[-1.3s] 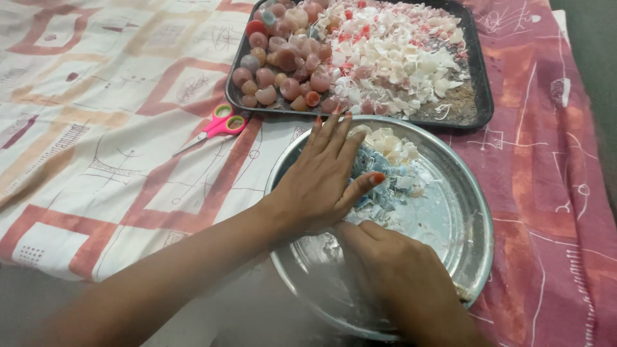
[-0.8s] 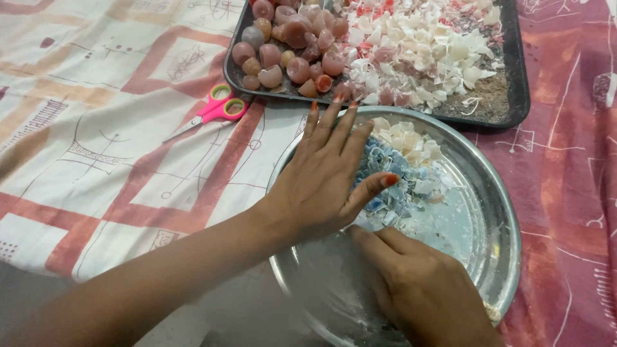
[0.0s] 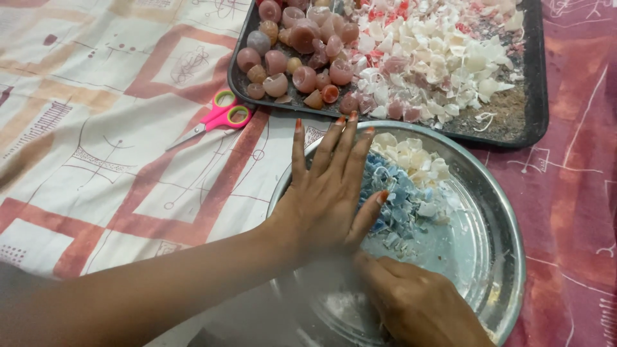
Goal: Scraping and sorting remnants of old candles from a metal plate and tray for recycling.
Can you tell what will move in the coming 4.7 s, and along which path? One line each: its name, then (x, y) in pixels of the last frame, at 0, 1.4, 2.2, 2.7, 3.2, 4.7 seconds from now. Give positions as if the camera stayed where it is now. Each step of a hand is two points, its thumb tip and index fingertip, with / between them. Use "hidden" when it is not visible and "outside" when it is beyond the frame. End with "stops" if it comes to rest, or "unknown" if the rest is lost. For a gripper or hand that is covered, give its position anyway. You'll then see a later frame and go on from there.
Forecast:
small knife: hidden (402, 234) (403, 240) (398, 270) (372, 231) (495, 170)
pile of blue wax shavings: (395, 198) (395, 198) (370, 175) (367, 175) (371, 174) (383, 174)
left hand: (380, 196)/(361, 132) (304, 85)/(337, 84) (295, 81)/(336, 87) (294, 81)/(336, 91) (293, 80)/(338, 93) (339, 212)/(348, 144)
right hand: (370, 281)/(353, 255) (423, 251)/(417, 239) (427, 257)/(427, 253) (411, 283)/(423, 283) (381, 250)/(395, 242) (475, 221)/(491, 170)

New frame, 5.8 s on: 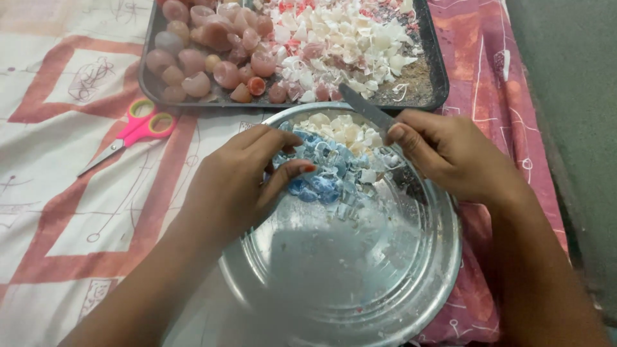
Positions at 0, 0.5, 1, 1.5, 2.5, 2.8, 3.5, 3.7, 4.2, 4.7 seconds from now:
round steel plate: (339, 227) (320, 227) (322, 225) (331, 226) (337, 223) stops
small knife: (388, 123) (460, 255) (442, 236) (437, 236) (452, 239) (446, 241) (432, 242) (434, 243) (451, 243) (442, 241)
left hand: (309, 169)/(296, 144) (296, 158)/(287, 149) (293, 158)/(280, 145) (262, 148)/(260, 99) (272, 144)/(260, 95) (271, 143)/(259, 94) (270, 142)/(255, 91) (271, 142)/(258, 91) (273, 139)/(260, 90) (268, 140)/(253, 93)
right hand: (395, 135)/(391, 146) (468, 267)/(483, 269) (460, 240)/(501, 251) (449, 242)/(476, 249) (481, 246)/(464, 242) (465, 249)/(463, 249) (451, 250)/(439, 248) (451, 253)/(433, 248) (475, 253)/(479, 257) (461, 250)/(443, 247)

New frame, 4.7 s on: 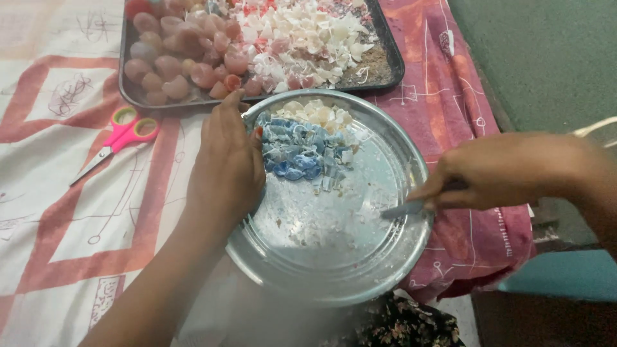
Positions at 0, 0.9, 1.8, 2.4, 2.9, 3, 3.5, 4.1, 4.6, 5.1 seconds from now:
round steel plate: (328, 198) (325, 203) (325, 211) (353, 211) outside outside outside outside (363, 216) (380, 216)
small knife: (418, 206) (415, 206) (375, 245) (439, 256) outside outside outside outside (465, 199) (438, 194)
pile of blue wax shavings: (303, 150) (303, 150) (303, 150) (315, 157) hidden hidden hidden hidden outside outside
left hand: (255, 136)/(236, 94) (256, 140)/(237, 96) (249, 136)/(237, 97) (244, 136)/(240, 139) outside outside outside outside/(252, 8) (254, 201)/(256, 171) (252, 179)/(250, 166)
right hand: (435, 210)/(420, 212) (440, 214)/(418, 207) (408, 244)/(375, 242) (455, 266)/(437, 246) outside outside outside outside (458, 229)/(440, 215) (443, 217)/(422, 178)

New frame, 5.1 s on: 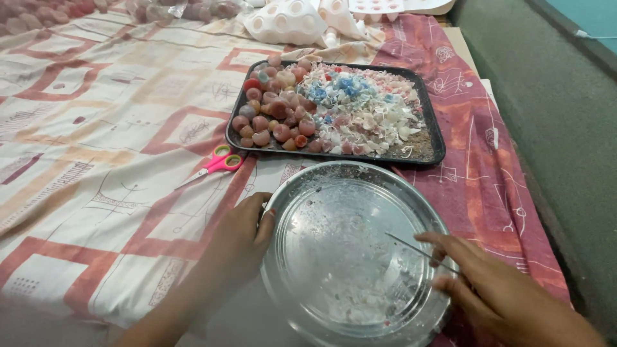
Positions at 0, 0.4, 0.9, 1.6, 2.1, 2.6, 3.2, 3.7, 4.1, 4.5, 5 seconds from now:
round steel plate: (358, 256) (348, 250) (353, 243) (340, 206) stops
small knife: (432, 258) (374, 221) (359, 227) (338, 209) (337, 210) (339, 207) (339, 208) (378, 169) (365, 169) (361, 175) (352, 177)
small peach wax ball: (246, 131) (246, 131) (246, 131) (246, 131) (246, 131) (246, 131) (245, 123) (334, 219) (329, 208) (331, 207) (324, 197)
left hand: (270, 211)/(273, 203) (268, 210)/(271, 199) (276, 199)/(275, 196) (241, 118)/(241, 111) (235, 123)/(236, 114) (230, 127)/(237, 120) (239, 124)/(239, 117) (329, 215)/(329, 212) (321, 209)/(328, 205) (335, 213)/(321, 207) (330, 203)/(320, 199)
right hand: (434, 281)/(420, 241) (386, 239)/(366, 206) (370, 239)/(351, 218) (338, 217)/(339, 202) (339, 218)/(338, 201) (341, 216)/(340, 198) (338, 218)/(341, 199) (383, 172)/(382, 168) (370, 180)/(373, 175) (367, 185)/(368, 178) (366, 198)/(363, 175)

